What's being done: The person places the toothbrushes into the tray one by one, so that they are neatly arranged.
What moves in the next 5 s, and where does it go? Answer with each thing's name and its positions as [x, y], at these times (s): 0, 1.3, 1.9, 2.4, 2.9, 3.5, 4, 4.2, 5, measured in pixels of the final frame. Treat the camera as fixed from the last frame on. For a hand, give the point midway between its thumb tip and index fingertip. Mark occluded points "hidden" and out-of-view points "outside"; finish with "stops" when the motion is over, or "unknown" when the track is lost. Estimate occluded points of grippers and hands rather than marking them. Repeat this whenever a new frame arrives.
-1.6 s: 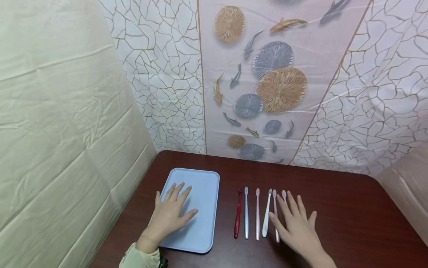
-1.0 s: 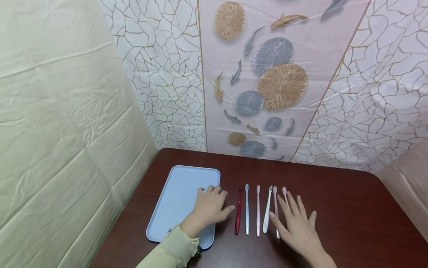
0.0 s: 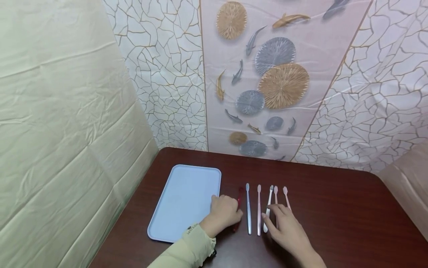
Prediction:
red toothbrush: [238, 208] [173, 197] stops
light blue toothbrush: [249, 209] [249, 209] [249, 209] [249, 209] [246, 209] [246, 211] [229, 208] [228, 206] [232, 188]
left hand: [239, 211] [177, 200] [175, 198] [157, 201] [163, 202] stops
right hand: [269, 210] [268, 209] [265, 209] [251, 214] [249, 211] [251, 213] [234, 209] [232, 209] [235, 191]

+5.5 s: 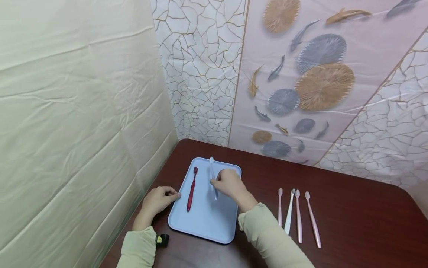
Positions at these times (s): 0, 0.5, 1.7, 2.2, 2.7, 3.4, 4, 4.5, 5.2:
light blue toothbrush: [213, 179] [202, 189] [199, 189] stops
right hand: [220, 184] [209, 192] [204, 192] [219, 187] [250, 186] [282, 199] [283, 206] [282, 209] [282, 209]

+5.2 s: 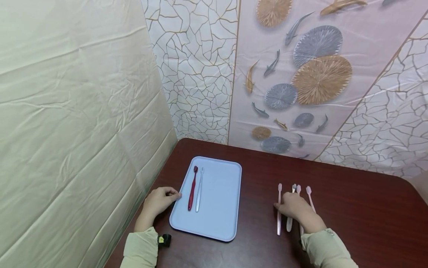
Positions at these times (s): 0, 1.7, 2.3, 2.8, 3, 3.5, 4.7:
pink toothbrush: [279, 209] [272, 206] [263, 202] [257, 200] [254, 198] [246, 197] [209, 195]
right hand: [282, 205] [277, 203] [268, 201] [261, 199] [258, 197] [251, 195] [214, 191]

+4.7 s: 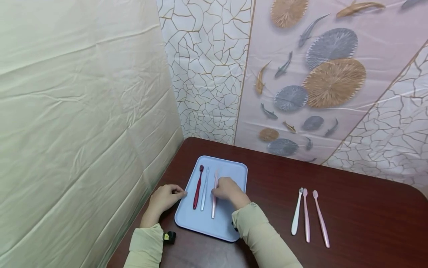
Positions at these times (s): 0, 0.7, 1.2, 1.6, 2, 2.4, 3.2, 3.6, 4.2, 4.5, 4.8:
right hand: [220, 191] [217, 190] [216, 191] [217, 191] [220, 190] [239, 187] [295, 200] [297, 202] [301, 206] stops

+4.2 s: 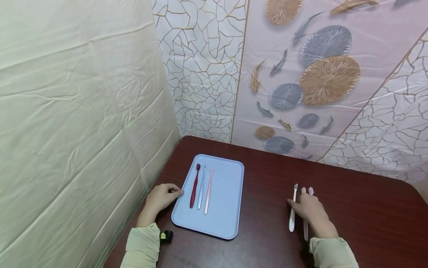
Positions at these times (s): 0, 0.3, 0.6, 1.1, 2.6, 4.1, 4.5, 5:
white toothbrush: [293, 208] [293, 208] [292, 207] [292, 208] [287, 205] [280, 202] stops
right hand: [297, 203] [296, 204] [296, 206] [296, 210] [290, 207] [283, 205] [282, 204] [280, 203]

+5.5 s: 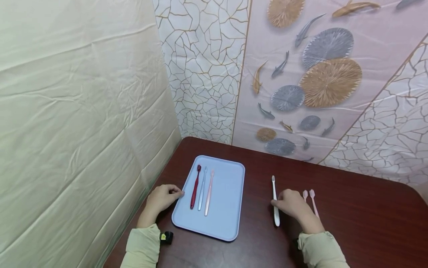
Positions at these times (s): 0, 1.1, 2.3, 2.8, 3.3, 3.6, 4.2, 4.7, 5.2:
white toothbrush: [275, 201] [256, 194] [230, 194] [225, 194] [221, 195] stops
right hand: [278, 203] [260, 196] [235, 196] [230, 196] [225, 197] [225, 197] [224, 197] [231, 194] [279, 194]

